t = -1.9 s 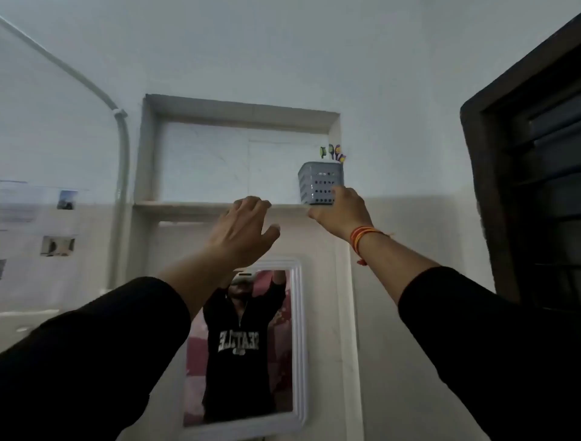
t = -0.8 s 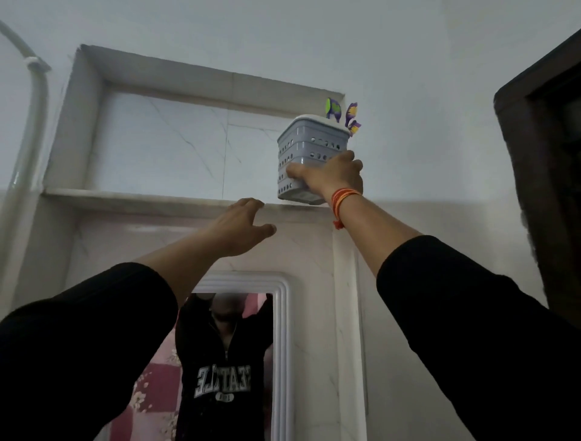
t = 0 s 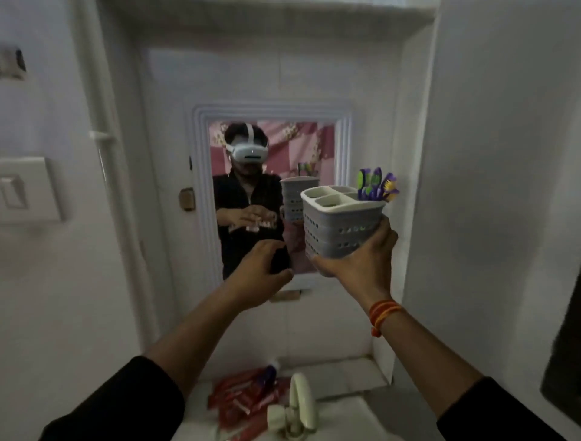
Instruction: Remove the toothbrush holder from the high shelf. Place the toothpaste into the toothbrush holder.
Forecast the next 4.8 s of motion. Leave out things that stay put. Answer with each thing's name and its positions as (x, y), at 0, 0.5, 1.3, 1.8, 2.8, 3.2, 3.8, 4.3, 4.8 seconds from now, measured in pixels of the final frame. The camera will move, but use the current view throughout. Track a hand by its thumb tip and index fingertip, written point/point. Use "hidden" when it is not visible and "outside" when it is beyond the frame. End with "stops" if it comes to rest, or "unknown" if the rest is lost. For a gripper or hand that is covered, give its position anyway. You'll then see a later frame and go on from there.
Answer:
gray toothbrush holder with brushes: (341, 224) (338, 340) (336, 393) (337, 397) (338, 404) (338, 401) (337, 401) (340, 405) (342, 407)
small red toothpaste tube: (279, 386) (279, 386) (299, 380) (335, 359) (339, 389) (340, 387) (338, 386) hidden hidden
red and purple toothpaste tube with white cap: (256, 389) (256, 389) hidden hidden (279, 367) (281, 365) (343, 335) (350, 355) (352, 368)
left hand: (292, 270)/(285, 243) (286, 360)/(284, 350) (298, 379)/(295, 378) (330, 360)/(335, 354) (279, 378)/(274, 368) (279, 384)/(280, 360) (339, 338)/(338, 324) (346, 357)/(339, 345) (353, 366)/(343, 355)
right hand: (310, 260)/(373, 214) (315, 378)/(356, 341) outside/(355, 396) outside/(345, 402) outside/(340, 423) (340, 422)/(343, 409) outside/(345, 408) stops

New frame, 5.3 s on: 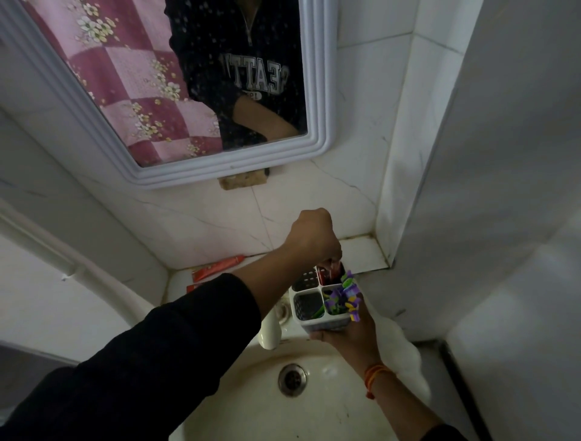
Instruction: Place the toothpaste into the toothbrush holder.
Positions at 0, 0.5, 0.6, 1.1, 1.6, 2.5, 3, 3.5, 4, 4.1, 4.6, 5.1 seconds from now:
red Closeup toothpaste tube: (234, 295) (234, 295) (234, 295) (241, 288) (265, 249) (301, 276) (301, 276) (300, 275) (300, 280) (300, 281) (302, 275) (303, 275)
small red toothpaste tube: (197, 286) (197, 286) (197, 286) (197, 286) (197, 286) (197, 286) (219, 276) (275, 246) (304, 276) (308, 281) stops
shiny red toothpaste tube: (222, 322) (222, 322) (222, 322) (222, 322) (222, 322) (222, 322) (222, 322) (222, 322) (222, 322) (222, 322) (222, 322) (231, 286)
left hand: (336, 258)/(326, 247) (271, 250)/(272, 250) (251, 266)/(253, 262) (253, 288)/(245, 275) (261, 254)/(269, 231) (258, 259)/(252, 258) (240, 280)/(238, 268) (280, 244)/(288, 231) (305, 268)/(308, 256) (310, 264)/(308, 257) (237, 311)/(235, 296) (245, 286)/(235, 278)
right hand: (307, 337)/(334, 291) (313, 337)/(330, 296) (311, 336)/(329, 297) (312, 341)/(329, 304) (308, 331)/(327, 311) (311, 335)/(329, 313) (310, 336)/(329, 315) (310, 336)/(328, 314) (326, 303)/(326, 300) (312, 333)/(332, 310) (307, 331)/(328, 314) (311, 342)/(332, 304)

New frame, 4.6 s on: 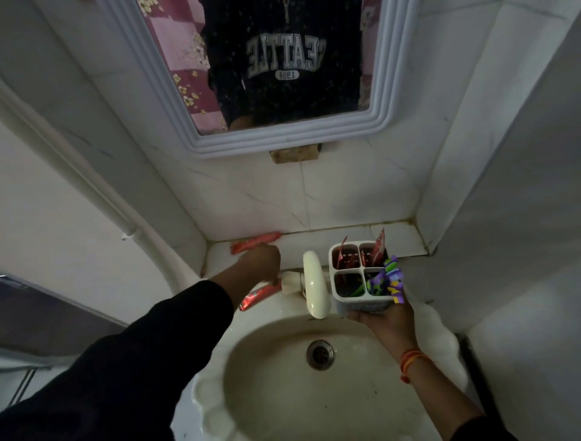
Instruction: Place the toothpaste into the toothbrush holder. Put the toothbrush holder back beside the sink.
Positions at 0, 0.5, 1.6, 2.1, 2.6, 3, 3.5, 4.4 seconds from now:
red Closeup toothpaste tube: (341, 255) (342, 255) hidden (341, 257) (342, 257) (339, 256) (343, 252) (349, 243)
small red toothpaste tube: (350, 260) (345, 260) hidden (348, 256) (343, 256) (349, 260) (362, 255) (390, 245)
shiny red toothpaste tube: (260, 294) (270, 260) (357, 291) (353, 292) (353, 292) (353, 291) (352, 293) (361, 280)
orange-red toothpaste tube: (255, 241) (255, 241) (255, 241) (260, 236) (267, 241) (302, 224) (372, 259) (364, 271)
left hand: (276, 284)/(273, 270) (285, 261)/(274, 253) (352, 274)/(354, 270) (263, 260)/(274, 236) (279, 239)/(265, 242) (301, 211)/(299, 216) (361, 242)/(362, 245) (341, 239)/(338, 247)
right hand: (346, 308)/(364, 295) (348, 320)/(369, 285) (350, 319)/(368, 290) (347, 314)/(364, 296) (346, 314)/(366, 298) (345, 314)/(363, 296) (347, 319)/(367, 285) (354, 303)/(376, 271)

